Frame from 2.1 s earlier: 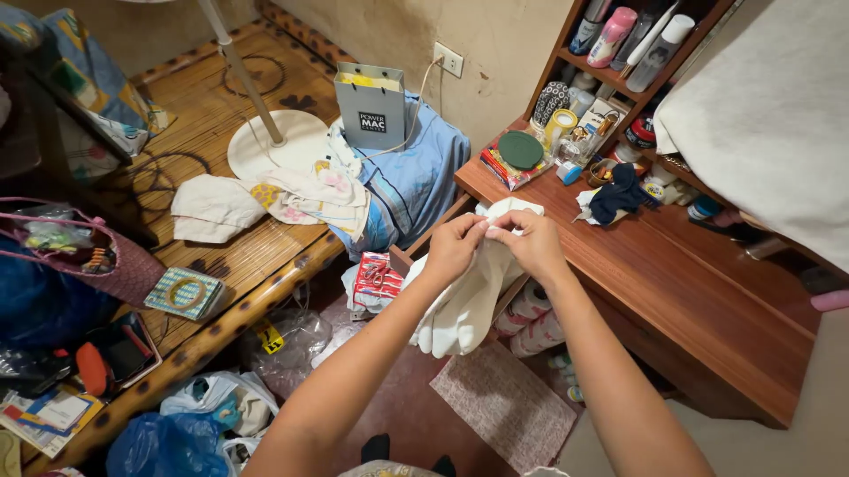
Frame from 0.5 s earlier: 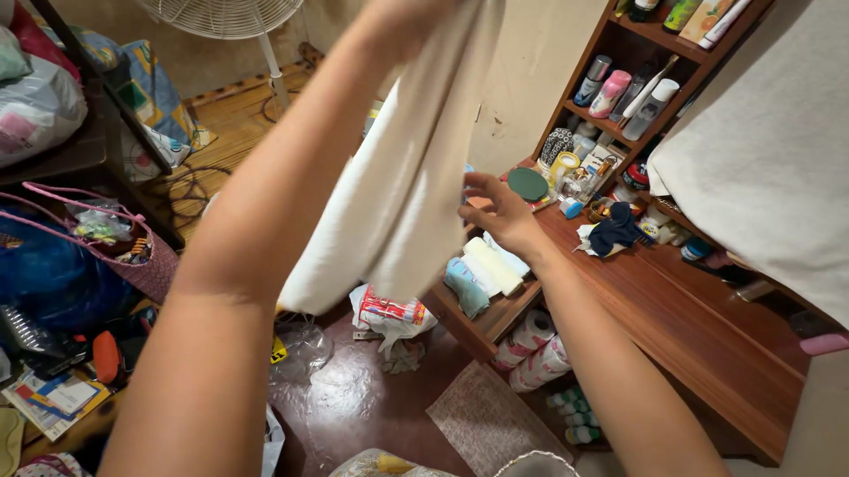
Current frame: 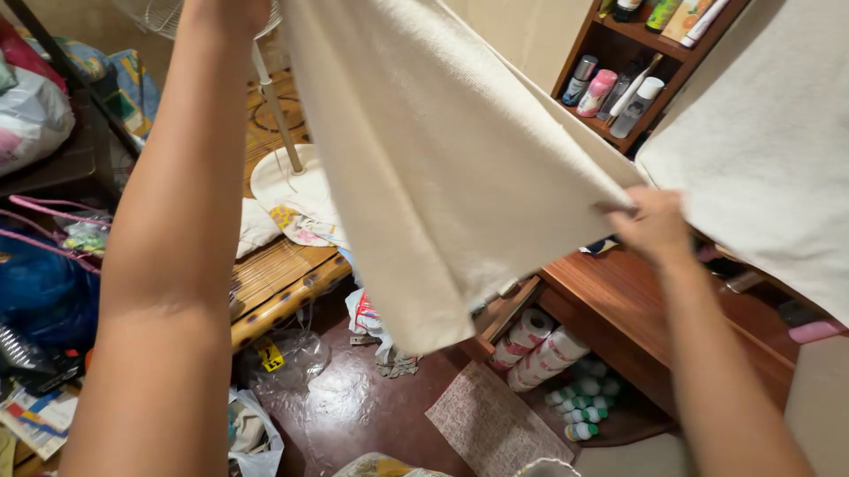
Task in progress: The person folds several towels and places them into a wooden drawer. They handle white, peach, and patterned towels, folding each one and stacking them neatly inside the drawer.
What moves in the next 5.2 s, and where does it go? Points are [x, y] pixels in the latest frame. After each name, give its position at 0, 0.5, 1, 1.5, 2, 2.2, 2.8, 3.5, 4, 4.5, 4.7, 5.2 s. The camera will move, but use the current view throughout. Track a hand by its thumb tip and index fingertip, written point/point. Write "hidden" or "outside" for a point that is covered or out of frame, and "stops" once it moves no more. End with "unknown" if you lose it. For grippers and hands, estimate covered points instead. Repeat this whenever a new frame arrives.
large white towel: [444, 166] [431, 203] [417, 197] [464, 234] [568, 203] [555, 160] [665, 175] outside [782, 339] [706, 355] [704, 355] [709, 343]
right hand: [604, 212]/[606, 200] [638, 219]/[652, 208] [619, 243]/[631, 225] [575, 154]/[560, 152] [626, 86]/[646, 74] [663, 179]/[671, 137] [832, 151]/outside outside outside [747, 458]/[735, 443] [750, 456]/[734, 441] [801, 376]/[790, 376]

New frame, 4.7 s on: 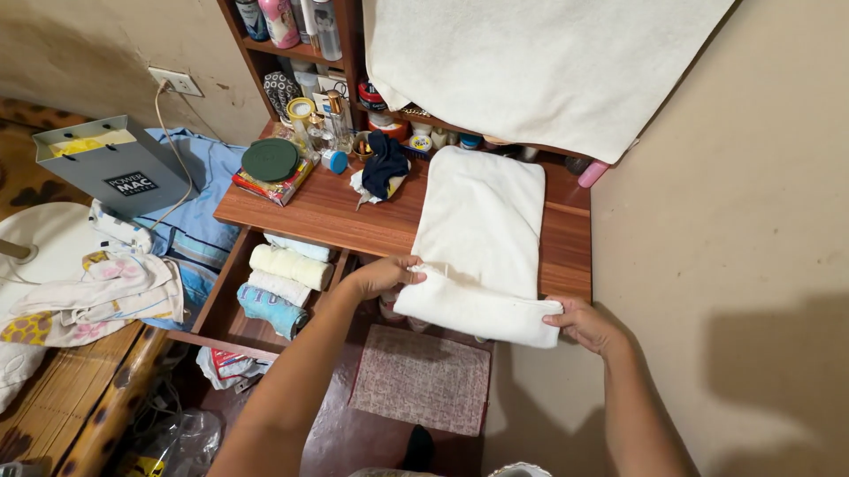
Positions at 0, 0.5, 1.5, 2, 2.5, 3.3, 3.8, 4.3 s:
large white towel: [480, 249] [490, 225] [486, 223] [486, 220] [484, 223] [481, 210] [487, 226] [482, 229]
left hand: [426, 275]/[430, 274] [439, 180]/[433, 183] [438, 224]/[428, 218] [435, 223]/[422, 216] [433, 215]/[421, 204] [446, 260]/[456, 245] [454, 248]/[453, 237] [456, 268]/[466, 249]
right hand: [544, 318]/[533, 307] [562, 215]/[558, 216] [534, 246]/[547, 237] [535, 248]/[549, 230] [526, 246]/[544, 228] [507, 267]/[499, 256] [508, 265]/[507, 264] [503, 262]/[502, 265]

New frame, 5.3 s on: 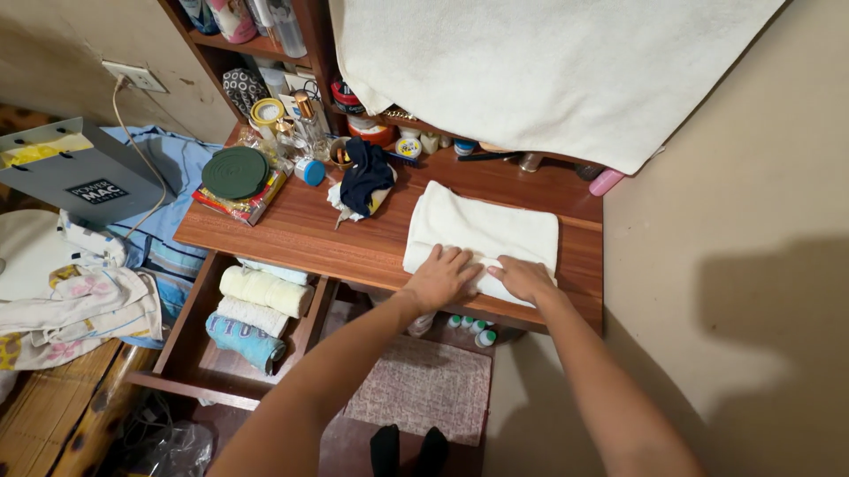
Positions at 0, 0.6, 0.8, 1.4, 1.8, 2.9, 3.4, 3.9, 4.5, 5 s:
large white towel: [483, 245] [488, 251] [488, 250] [484, 258] [481, 257] [488, 255] [487, 249] [488, 246] [513, 263] [437, 277]
left hand: [471, 294]/[478, 266] [475, 285]/[483, 267] [476, 281]/[483, 260] [470, 282]/[477, 259] [462, 285]/[477, 256] [474, 260]/[488, 237] [476, 277]/[484, 231] [473, 254]/[477, 232] [503, 299]/[480, 267] [425, 296]/[406, 270]
right hand: [490, 269]/[499, 268] [490, 282]/[498, 267] [486, 291]/[496, 265] [485, 284]/[492, 268] [484, 276]/[491, 257] [493, 263]/[496, 244] [493, 245]/[494, 229] [500, 265]/[510, 259] [502, 264]/[489, 259] [439, 277]/[425, 266]

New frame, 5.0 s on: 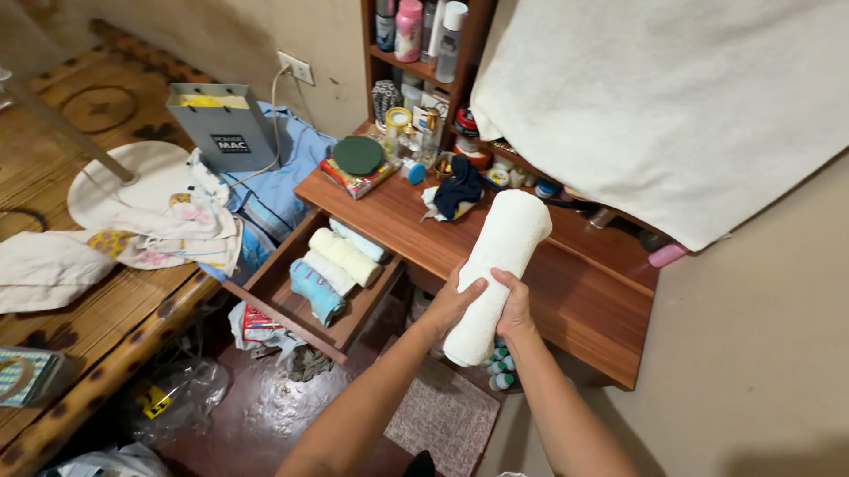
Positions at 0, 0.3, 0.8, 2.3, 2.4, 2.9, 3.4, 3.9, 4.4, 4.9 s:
large white towel: [496, 272] [457, 271] [370, 283] [262, 268] [263, 271] [280, 274] [287, 272] [335, 253] [317, 243] [299, 245]
rolled pale yellow towel: [344, 256] [344, 256] [344, 256] [330, 244] [333, 245] [362, 274] [366, 279] [350, 293] stops
small rolled white towel: [330, 272] [330, 272] [330, 272] [314, 258] [315, 257] [342, 268] [344, 265] [334, 283] stops
rolled blue patterned towel: [317, 290] [317, 290] [317, 290] [307, 283] [308, 284] [311, 272] [310, 272] hidden hidden hidden
left hand: [485, 279]/[469, 260] [434, 279]/[432, 263] [311, 304]/[325, 286] [223, 256]/[228, 257] [224, 258]/[224, 259] [237, 259]/[241, 259] [244, 259]/[250, 257] [290, 255]/[289, 247] [278, 256]/[242, 226] [300, 237]/[287, 207]
right hand: [498, 271]/[485, 262] [455, 261]/[441, 254] [373, 249]/[360, 246] [290, 278]/[316, 231] [288, 285]/[313, 232] [301, 267]/[353, 251] [291, 277]/[301, 264] [334, 263]/[333, 254] [391, 331]/[395, 323] [414, 420]/[417, 419]

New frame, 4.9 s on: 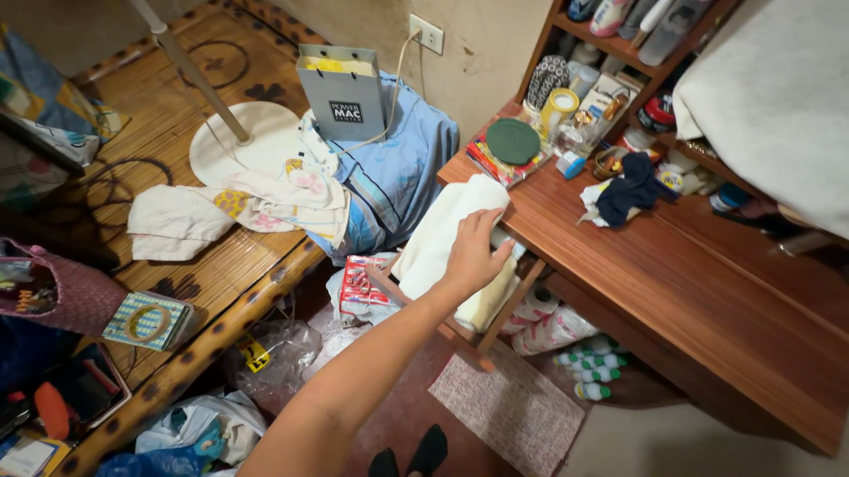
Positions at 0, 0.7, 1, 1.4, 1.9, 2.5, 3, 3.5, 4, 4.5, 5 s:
small peach towel: hidden hidden outside [529, 354] [550, 278] [768, 253] [719, 307] [718, 306] [713, 299] [708, 292] [706, 290]
left hand: [511, 245]/[500, 210] [519, 247]/[514, 213] [502, 253]/[497, 230] [543, 312]/[537, 297] [555, 197]/[555, 201] [746, 182]/[731, 178] [692, 278]/[679, 275] [698, 267]/[684, 271] [696, 247]/[689, 245] [689, 239]/[674, 243] [720, 291]/[737, 266]
right hand: [567, 447]/[567, 446] [559, 467]/[557, 470] [541, 446]/[537, 449] [531, 287]/[532, 274] [615, 311]/[613, 296] outside [797, 366]/[794, 360] [801, 343]/[803, 343] [797, 319]/[804, 318] [800, 303]/[801, 303] [757, 291]/[757, 272]

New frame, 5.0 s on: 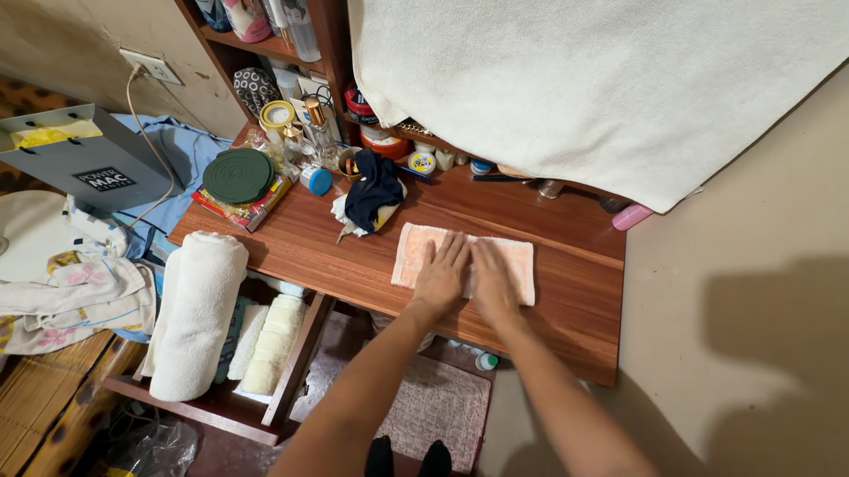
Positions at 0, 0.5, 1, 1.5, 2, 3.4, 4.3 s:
large white towel: [196, 315] [196, 315] [196, 315] [196, 315] [216, 302] [207, 322] [194, 419]
small peach towel: [464, 264] [467, 266] [466, 265] [442, 273] stops
left hand: [460, 269]/[466, 237] [462, 270]/[457, 239] [451, 256]/[446, 225] [338, 304]/[312, 278] [185, 325]/[148, 305] [106, 350]/[101, 295] [124, 449]/[133, 425]
right hand: [481, 259]/[479, 238] [483, 265]/[496, 240] [512, 266]/[547, 259] [373, 286]/[372, 278] [233, 318]/[248, 304] [151, 299]/[166, 281] [239, 400]/[241, 386]

